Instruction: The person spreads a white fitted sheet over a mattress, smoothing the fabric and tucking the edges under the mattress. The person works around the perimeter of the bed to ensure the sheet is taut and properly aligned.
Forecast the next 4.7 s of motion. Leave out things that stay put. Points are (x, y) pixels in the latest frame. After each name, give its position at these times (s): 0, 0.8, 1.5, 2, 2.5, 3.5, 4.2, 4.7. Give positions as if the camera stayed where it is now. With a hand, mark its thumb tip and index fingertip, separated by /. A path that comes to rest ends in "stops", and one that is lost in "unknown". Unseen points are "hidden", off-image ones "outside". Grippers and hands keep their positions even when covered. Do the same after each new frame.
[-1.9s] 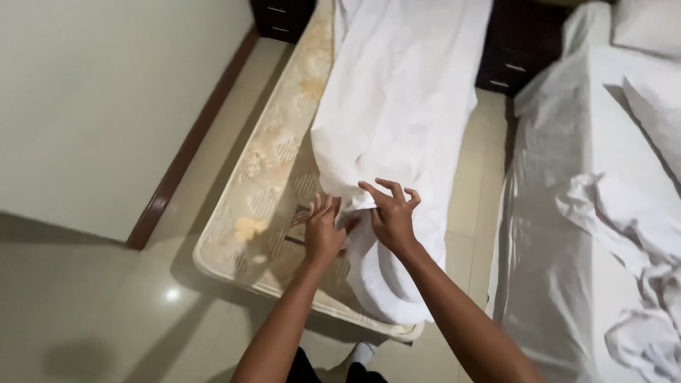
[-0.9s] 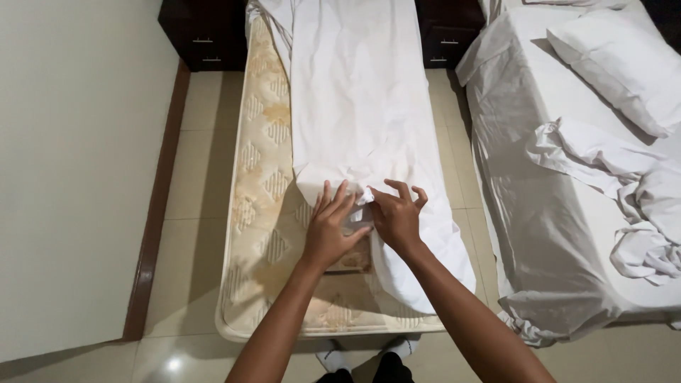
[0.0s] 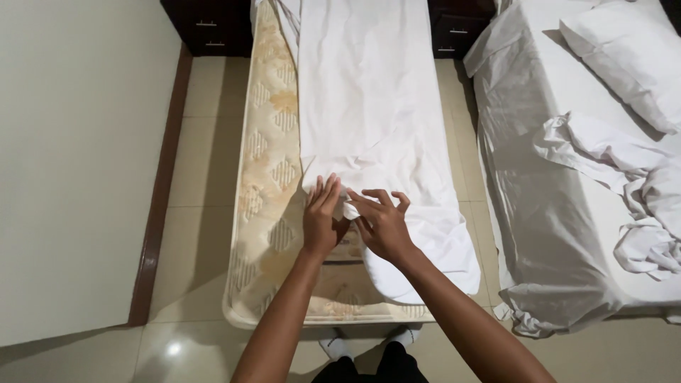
white bed sheet: (372, 128) (368, 126) (363, 127) (377, 130) (390, 132) (428, 138) (442, 138) (442, 138)
left hand: (350, 213)/(338, 179) (297, 201)/(279, 177) (325, 207)/(331, 183) (327, 203)/(320, 173) (354, 201)/(354, 179) (399, 203)/(380, 175) (435, 216)/(448, 197) (402, 200)/(401, 190)
right hand: (358, 221)/(347, 201) (355, 214)/(343, 197) (338, 226)/(331, 184) (379, 223)/(370, 208) (406, 219)/(398, 189) (524, 222)/(513, 198) (450, 236)/(454, 196) (475, 234)/(461, 213)

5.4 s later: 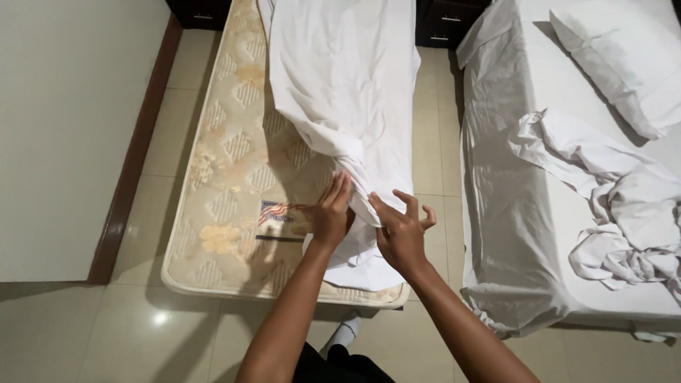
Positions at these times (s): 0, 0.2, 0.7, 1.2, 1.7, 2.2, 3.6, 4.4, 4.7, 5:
white bed sheet: (349, 117) (346, 114) (337, 98) (336, 94) (335, 105) (343, 112) (285, 110) (272, 127) (267, 128) (257, 146)
left hand: (342, 197)/(348, 174) (327, 187)/(336, 165) (328, 210)/(340, 193) (336, 189)/(337, 165) (268, 180)/(267, 160) (309, 213)/(317, 191) (207, 185)/(217, 162) (184, 178)/(187, 159) (173, 190)/(176, 166) (154, 204)/(152, 180)
right hand: (383, 222)/(368, 198) (383, 220)/(367, 194) (345, 233)/(350, 179) (357, 213)/(341, 189) (367, 209)/(355, 184) (325, 224)/(324, 180) (237, 234)/(240, 177) (257, 216)/(247, 187) (261, 217)/(250, 189) (251, 230)/(241, 203)

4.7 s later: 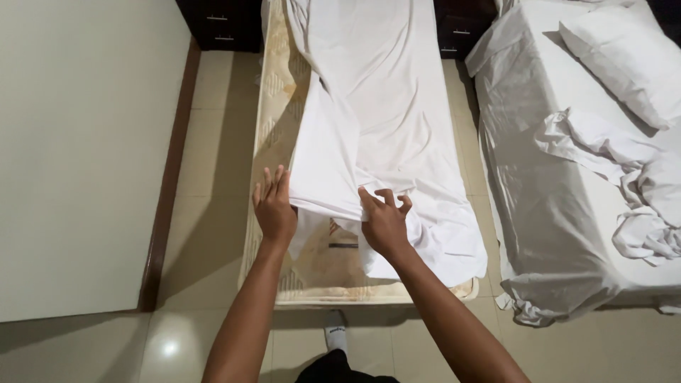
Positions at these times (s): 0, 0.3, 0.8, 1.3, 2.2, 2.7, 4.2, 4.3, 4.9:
white bed sheet: (375, 133) (371, 149) (335, 189) (310, 189) (267, 214) (247, 231) (259, 268) (262, 268) (277, 257)
left hand: (282, 196)/(286, 174) (271, 209)/(272, 187) (200, 256)/(203, 232) (201, 255)/(205, 239) (156, 277)/(167, 259) (94, 335)/(95, 321) outside/(131, 367) outside/(142, 363) (190, 359)/(181, 323)
right hand: (371, 214)/(361, 189) (364, 227)/(355, 203) (311, 269)/(297, 246) (219, 287)/(217, 236) (185, 317)/(167, 285) (177, 311)/(168, 275) (212, 329)/(179, 305) (193, 333)/(176, 310) (203, 357)/(183, 331)

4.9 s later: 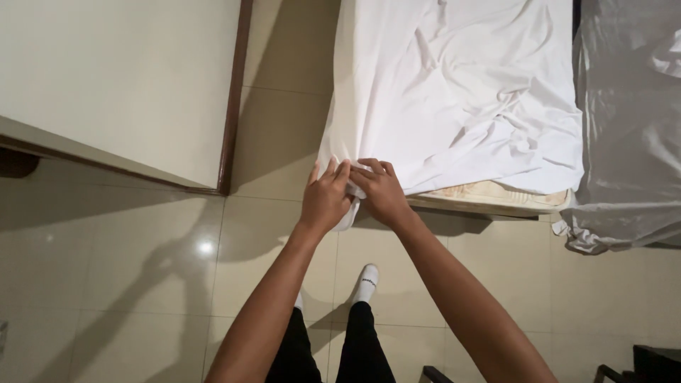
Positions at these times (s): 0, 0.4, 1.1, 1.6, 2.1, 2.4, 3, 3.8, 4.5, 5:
white bed sheet: (455, 98) (458, 97) (465, 102) (452, 91) (452, 91) (452, 91) (447, 121) (433, 128) (424, 119) (422, 129)
left hand: (350, 195)/(347, 160) (341, 191)/(348, 175) (367, 186)/(366, 170) (398, 178)/(389, 147) (443, 149)/(436, 119) (460, 125)/(453, 99) (475, 110)/(474, 87) (479, 93)/(484, 80) (520, 143)/(522, 120) (517, 178)/(521, 148)
right hand: (358, 197)/(346, 169) (390, 180)/(379, 157) (390, 192)/(382, 170) (475, 190)/(480, 163) (540, 158)/(549, 132) (549, 136)/(557, 111) (508, 111)/(517, 85) (505, 90)/(502, 85) (531, 140)/(539, 120) (534, 177)/(554, 150)

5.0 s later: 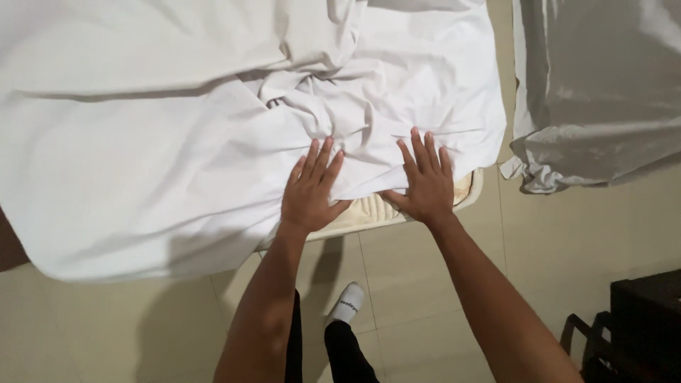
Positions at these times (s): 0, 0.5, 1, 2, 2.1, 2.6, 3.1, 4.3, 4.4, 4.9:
white bed sheet: (245, 117) (249, 125) (242, 121) (234, 68) (232, 57) (215, 19) (203, 3) (217, 14) (214, 4) outside
left hand: (349, 200)/(340, 151) (349, 197)/(339, 149) (348, 187)/(337, 141) (343, 138)/(348, 106) (337, 133)/(349, 111) (323, 166)/(343, 145) (345, 175)/(351, 129) (350, 149)/(357, 112) (351, 149)/(358, 112) (351, 155)/(360, 113)
right hand: (379, 192)/(403, 140) (380, 183)/(399, 135) (380, 172)/(397, 127) (399, 135)/(396, 109) (400, 139)/(396, 114) (399, 175)/(393, 158) (374, 165)/(403, 110) (382, 148)/(404, 87) stops

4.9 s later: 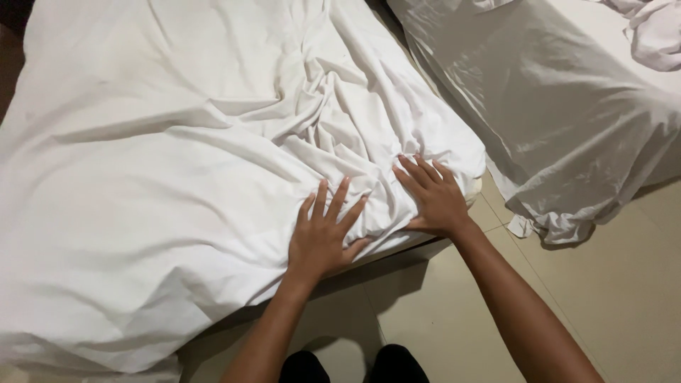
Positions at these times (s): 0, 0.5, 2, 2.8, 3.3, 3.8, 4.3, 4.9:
white bed sheet: (223, 160) (206, 157) (237, 139) (222, 124) (211, 115) (218, 121) (226, 123) (220, 145)
left hand: (370, 240)/(365, 196) (331, 154)/(320, 124) (360, 124)/(359, 112) (413, 182)/(412, 141) (473, 181)/(466, 178) (432, 162)/(427, 153) (445, 219)/(458, 161) (438, 228)/(440, 213)
right hand: (394, 227)/(395, 167) (381, 177)/(379, 145) (399, 110)/(393, 97) (434, 185)/(432, 126) (430, 169)/(423, 147) (473, 168)/(477, 142) (503, 166)/(495, 140) (443, 210)/(438, 181)

